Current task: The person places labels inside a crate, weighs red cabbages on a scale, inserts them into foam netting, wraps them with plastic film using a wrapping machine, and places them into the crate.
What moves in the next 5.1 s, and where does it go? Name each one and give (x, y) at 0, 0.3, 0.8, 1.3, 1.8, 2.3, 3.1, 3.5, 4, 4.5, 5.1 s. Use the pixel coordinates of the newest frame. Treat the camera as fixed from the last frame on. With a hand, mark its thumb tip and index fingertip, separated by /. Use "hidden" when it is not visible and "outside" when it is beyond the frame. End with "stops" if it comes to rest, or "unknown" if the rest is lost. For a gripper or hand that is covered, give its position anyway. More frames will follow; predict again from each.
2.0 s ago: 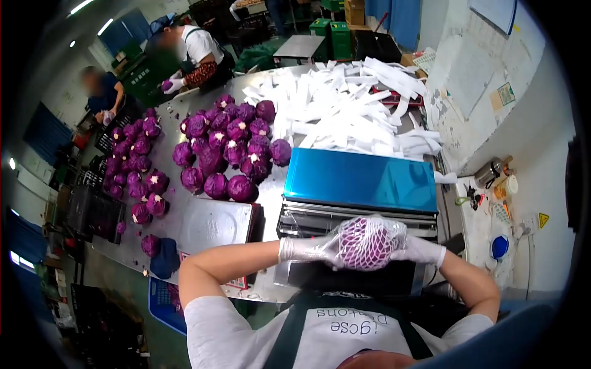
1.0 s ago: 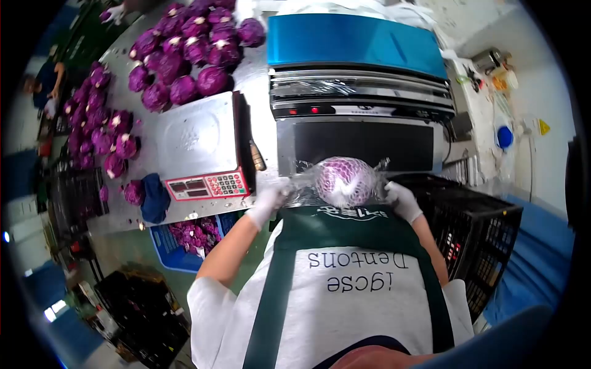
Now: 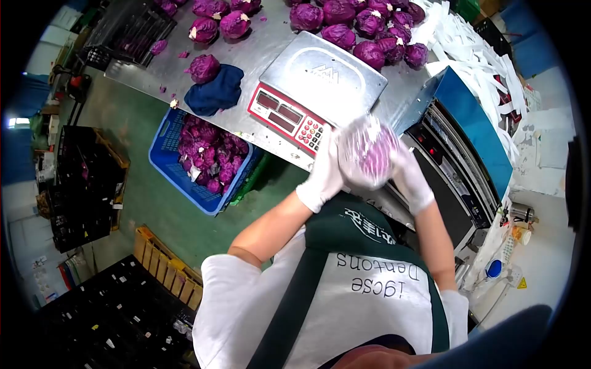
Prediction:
red cabbage in foam net and film: (368, 153) (332, 77) (333, 71) (317, 64) (484, 201) (450, 329) hidden hidden hidden hidden hidden
large red cabbage: (392, 49) (392, 49) (392, 49) (392, 49) (392, 49) (392, 49) (392, 49) (392, 49) (394, 46) (353, 44) (337, 63)
white foam net sleeve: hidden hidden hidden hidden hidden hidden hidden hidden hidden (480, 74) (504, 131)
left hand: (331, 128)/(357, 124) (255, 139)/(262, 128) (233, 139)/(241, 132) (290, 347)/(326, 341) (349, 330)/(358, 331) (419, 226)/(430, 226) (423, 200)/(430, 189) (363, 69)/(360, 48) (401, 54)/(396, 32) (378, 44)/(358, 21) (381, 88)/(357, 59)
right hand: (386, 150)/(379, 125) (326, 94)/(353, 56) (352, 96)/(389, 63) (315, 79)/(339, 43) (484, 232)/(481, 204) (455, 333)/(448, 333) (463, 295)/(466, 309) (488, 273)/(497, 281) (482, 96)/(481, 89) (483, 79)/(481, 70) (516, 144)/(510, 133)

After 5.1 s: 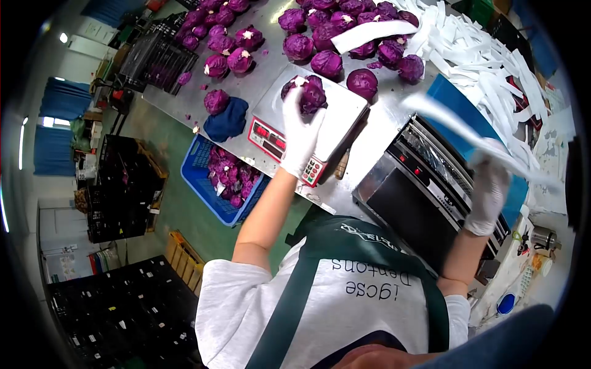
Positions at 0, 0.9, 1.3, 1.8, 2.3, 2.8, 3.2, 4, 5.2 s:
small red cabbage: (370, 22) (370, 22) (370, 22) (370, 22) (370, 19) (315, 25) (272, 92) (266, 101) (266, 101)
white foam net sleeve: (476, 140) (406, 223) (353, 231) (353, 199) (361, 186) (347, 178) (324, 151) (365, 187) (299, 134)
white foam net sleeve: (372, 32) (372, 32) (372, 32) (393, 51) (408, 71) stops
left hand: (329, 115)/(304, 91) (327, 166)/(339, 163) (288, 62)/(290, 55) (377, 71)/(389, 68) (392, 34)/(388, 14) (316, 21)/(312, 13) (277, 97)/(271, 73) (316, 140)/(322, 122) (269, 115)/(292, 111)
right hand: (495, 155)/(488, 141) (373, 163)/(372, 157) (333, 177)/(329, 172) (342, 154)/(340, 152) (342, 144)/(340, 143) (336, 132)/(334, 131) (319, 101)/(316, 100) (330, 135)/(332, 128) (341, 138)/(342, 132)

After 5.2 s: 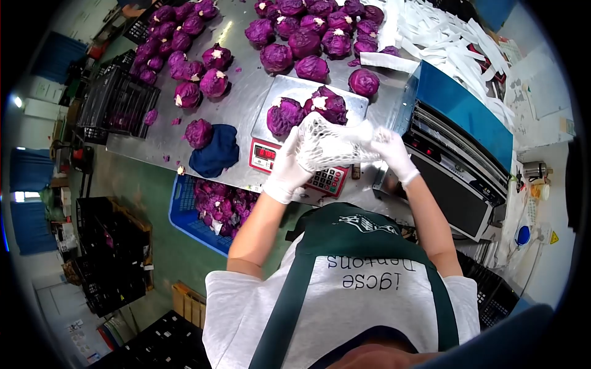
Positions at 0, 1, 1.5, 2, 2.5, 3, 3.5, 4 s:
large red cabbage: (326, 107) (361, 196) (357, 189) (320, 115) (324, 110) (332, 119) (333, 129) (446, 125)
small red cabbage: (284, 117) (306, 202) (307, 197) (281, 115) (286, 114) (296, 122) (298, 125) (456, 87)
white foam net sleeve: (331, 145) (333, 198) (334, 193) (294, 113) (306, 112) (317, 118) (314, 127) (442, 104)
left hand: (302, 130)/(323, 122) (287, 178)/(305, 178) (308, 178)/(322, 169) (276, 134)/(287, 123) (270, 130)/(287, 124) (275, 112)/(283, 114) (283, 116)/(277, 109) (437, 58)/(436, 53)
right hand: (368, 140)/(365, 133) (370, 167)/(360, 167) (373, 173)/(358, 166) (350, 130)/(342, 129) (331, 95)/(334, 90) (362, 95)/(352, 93) (347, 134)/(344, 121) (432, 142)/(471, 120)

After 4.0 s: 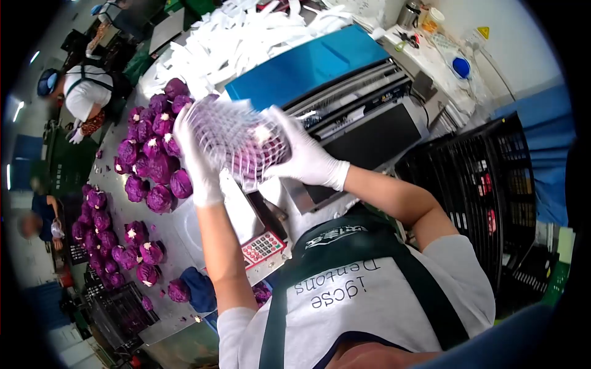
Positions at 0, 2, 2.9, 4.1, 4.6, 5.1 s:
large red cabbage: (258, 150) (313, 61) (378, 188) (371, 220) (414, 230) (400, 255)
small red cabbage: (217, 127) (293, 39) (368, 154) (356, 183) (381, 251) (354, 268)
white foam net sleeve: (237, 139) (302, 58) (368, 173) (361, 203) (391, 236) (372, 261)
clear plastic film sheet: hidden (323, 89) (365, 175) (361, 192) (396, 235) (373, 255)
left hand: (191, 120)/(193, 107) (299, 60)/(290, 48) (309, 178)/(341, 190) (361, 189)/(368, 189) (367, 196)/(381, 197) (373, 261)/(376, 248)
right hand: (267, 173)/(275, 106) (319, 42)/(301, 45) (395, 149)/(386, 174) (392, 180)/(393, 184) (438, 260)/(440, 252) (351, 233)/(352, 230)

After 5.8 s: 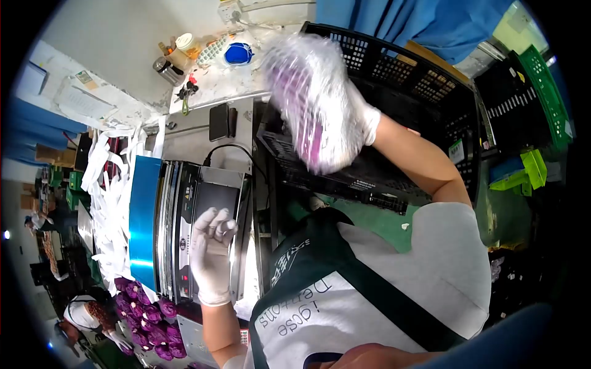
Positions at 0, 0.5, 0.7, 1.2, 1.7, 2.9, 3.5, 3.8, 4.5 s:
large red cabbage: (325, 134) (314, 91) hidden hidden hidden hidden hidden hidden hidden
white foam net sleeve: (312, 103) (314, 93) (321, 84) hidden hidden hidden hidden hidden hidden
white foam net sleeve: (147, 288) (147, 288) (147, 288) (147, 288) (147, 288) (147, 288) (146, 288) (148, 270) (231, 331)
clear plastic film sheet: (316, 103) (314, 93) (321, 84) hidden hidden hidden hidden hidden hidden
left hand: (196, 237)/(210, 211) (218, 261)/(215, 252) (214, 312)/(208, 307) outside/(199, 366) (154, 341)/(148, 346) (204, 361)/(193, 365) outside outside (211, 362)/(205, 357)
right hand: (321, 71)/(293, 85) (311, 71)/(303, 74) (320, 46)/(315, 48) (140, 298)/(125, 290) (139, 304)/(133, 298) (196, 348)/(182, 334) (158, 325)/(156, 317) (152, 299)/(147, 298) (203, 358)/(206, 358)

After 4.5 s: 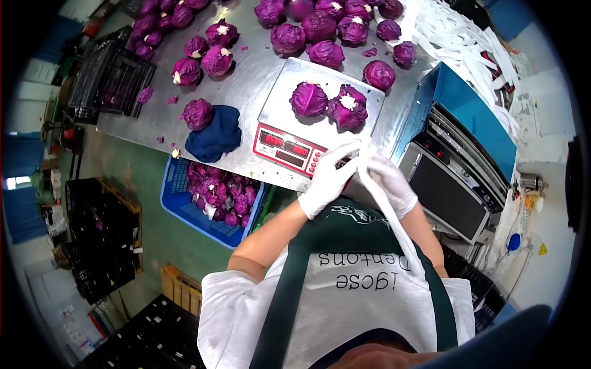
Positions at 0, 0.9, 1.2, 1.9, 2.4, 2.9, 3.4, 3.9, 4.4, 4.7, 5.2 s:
white foam net sleeve: (386, 205) (384, 182) (334, 186) (333, 92) (339, 183) (326, 125) (319, 121) (318, 123) (321, 121) (330, 121) (499, 121)
round red cabbage: (308, 101) (308, 101) (308, 101) (308, 101) (316, 185) (304, 120) (302, 112) (299, 112) (304, 116) (315, 109) (509, 116)
red cabbage with white stem: (347, 108) (347, 108) (347, 108) (347, 108) (362, 187) (346, 130) (337, 127) (334, 129) (340, 124) (349, 124) (500, 133)
left hand: (357, 162)/(359, 147) (336, 157)/(343, 155) (346, 168)/(359, 163) (298, 75)/(289, 73) (298, 147)/(320, 156) (298, 136)/(304, 131) (275, 133)/(290, 127) (276, 133)/(287, 125) (286, 101)/(275, 92) (316, 106)/(301, 90) (508, 101)/(506, 89)
right hand: (371, 155)/(360, 149) (373, 184)/(355, 174) (390, 174)/(370, 168) (381, 94)/(380, 88) (375, 155)/(358, 153) (345, 155)/(344, 141) (355, 146)/(367, 135) (389, 120)/(375, 118) (334, 141)/(350, 114) (341, 143)/(370, 113) (505, 139)/(511, 141)

